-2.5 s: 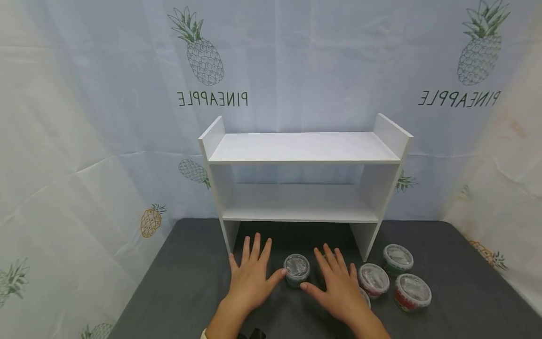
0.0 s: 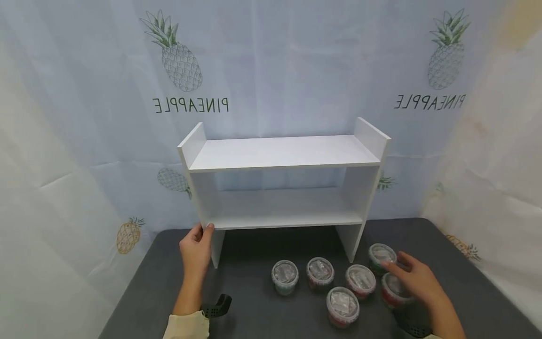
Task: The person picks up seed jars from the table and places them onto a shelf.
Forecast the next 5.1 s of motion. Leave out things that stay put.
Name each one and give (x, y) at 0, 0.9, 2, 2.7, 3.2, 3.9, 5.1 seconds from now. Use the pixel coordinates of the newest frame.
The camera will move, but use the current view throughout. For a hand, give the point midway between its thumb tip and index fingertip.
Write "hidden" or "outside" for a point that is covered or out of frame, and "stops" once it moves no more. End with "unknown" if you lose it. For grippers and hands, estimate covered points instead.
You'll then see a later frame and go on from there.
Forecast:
seed jar with red and dark label: (395, 291) (393, 289) (395, 286) (389, 245) (334, 214) (338, 202) (337, 198)
right hand: (397, 258) (402, 287) (405, 284) (397, 241) (340, 210) (340, 196) (356, 212)

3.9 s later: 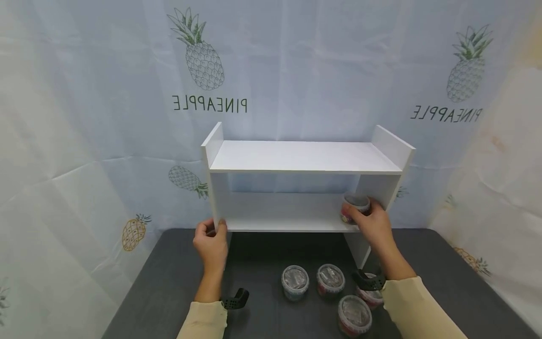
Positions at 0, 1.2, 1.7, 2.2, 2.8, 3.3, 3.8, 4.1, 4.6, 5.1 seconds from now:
seed jar with green label: (390, 268) (390, 268) (390, 268) (391, 269) (392, 269) (394, 269) (403, 255) (391, 239) (335, 217) (301, 212)
right hand: (355, 202) (372, 220) (399, 246) (397, 263) (398, 269) (399, 268) (408, 251) (396, 236) (337, 215) (298, 208)

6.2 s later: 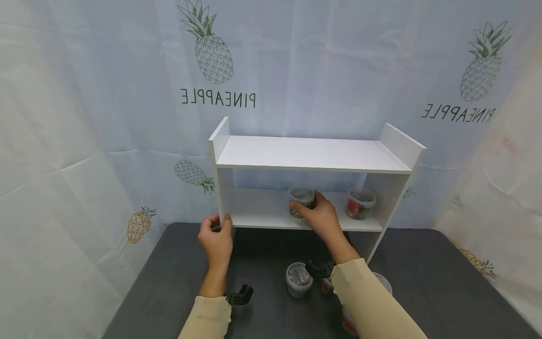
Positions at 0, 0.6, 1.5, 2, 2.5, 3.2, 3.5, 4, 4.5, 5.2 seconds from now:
seed jar with green label: (299, 280) (299, 280) (299, 280) (296, 277) (297, 278) (297, 277) (289, 266) (266, 216) (248, 205) (240, 197)
right hand: (300, 198) (324, 200) (291, 266) (294, 272) (298, 274) (297, 276) (290, 264) (267, 214) (246, 199) (239, 191)

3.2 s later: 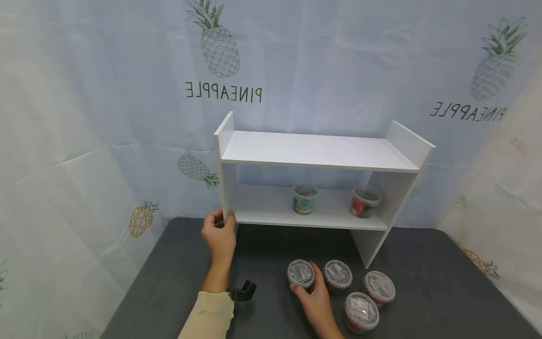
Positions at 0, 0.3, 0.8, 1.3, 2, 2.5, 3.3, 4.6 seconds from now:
seed jar with green label: (301, 276) (294, 265) (272, 214) (253, 203) (244, 194) stops
right hand: (301, 275) (294, 263) (273, 212) (251, 196) (244, 188) (245, 188) (279, 230) (382, 281)

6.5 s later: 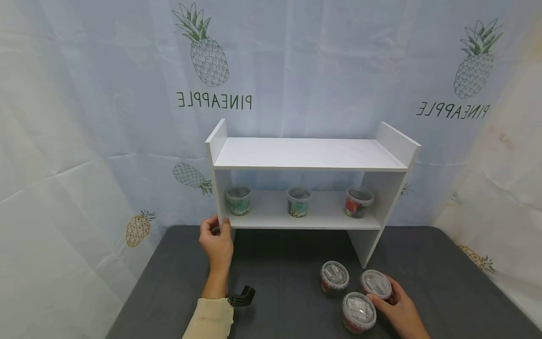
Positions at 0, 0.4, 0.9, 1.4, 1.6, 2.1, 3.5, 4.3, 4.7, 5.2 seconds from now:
seed jar with red label: (375, 287) (383, 271) (395, 178) (374, 140) stops
right hand: (378, 286) (390, 266) (399, 172) (379, 124) (385, 122) (385, 122) (357, 302) (358, 310) stops

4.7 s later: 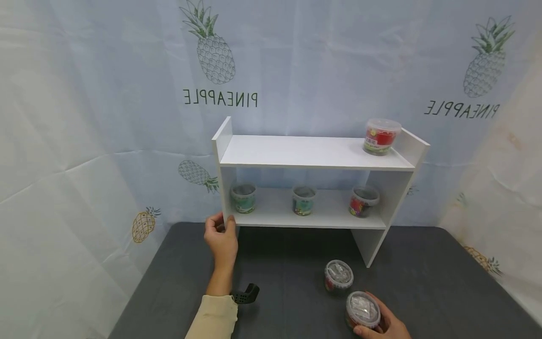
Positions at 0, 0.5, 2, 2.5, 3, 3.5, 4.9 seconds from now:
seed jar with red label: (362, 312) (362, 312) (360, 261) (361, 206) (328, 145) (309, 138) (308, 135)
right hand: (364, 313) (363, 314) (364, 259) (364, 202) (330, 134) (312, 128) (347, 170)

